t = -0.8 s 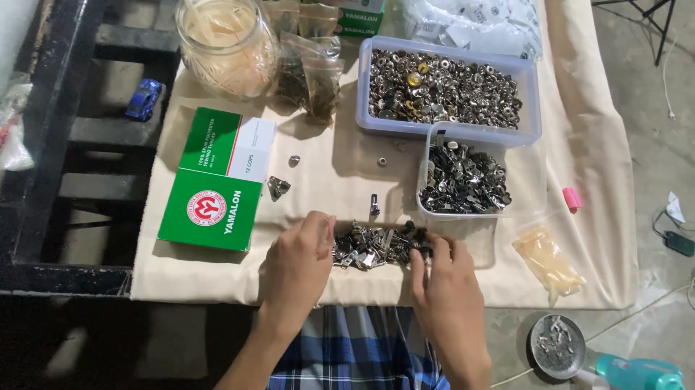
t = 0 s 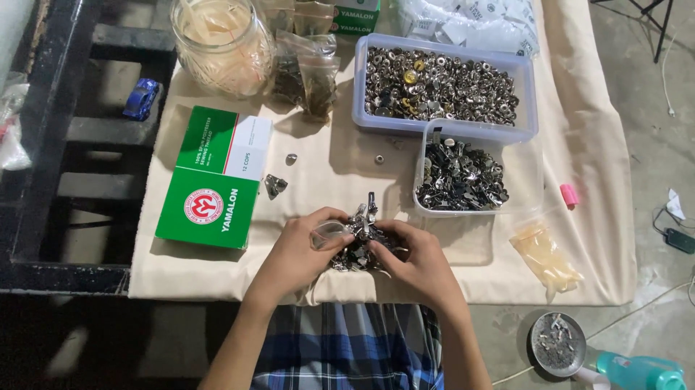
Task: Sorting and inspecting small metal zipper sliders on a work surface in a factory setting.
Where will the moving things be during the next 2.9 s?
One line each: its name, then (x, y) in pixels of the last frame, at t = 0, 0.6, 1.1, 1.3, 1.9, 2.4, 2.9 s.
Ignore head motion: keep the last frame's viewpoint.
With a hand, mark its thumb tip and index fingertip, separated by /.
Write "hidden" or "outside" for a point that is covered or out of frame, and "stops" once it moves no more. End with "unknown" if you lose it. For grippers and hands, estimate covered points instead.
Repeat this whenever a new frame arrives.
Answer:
small clear plastic bag: (328, 234) (328, 233) (327, 236) (338, 233) (315, 229) (329, 226) (329, 230)
left hand: (351, 244)/(353, 224) (351, 246)/(353, 225) (349, 236)/(359, 223) (350, 228)/(361, 203) (323, 219)/(316, 222) (348, 221)/(353, 236) (354, 250)/(358, 221)
right hand: (371, 246)/(372, 227) (382, 242)/(368, 227) (395, 235)/(380, 230) (395, 239)/(378, 211) (410, 241)/(407, 225) (352, 267)/(372, 219) (382, 243)/(374, 223)

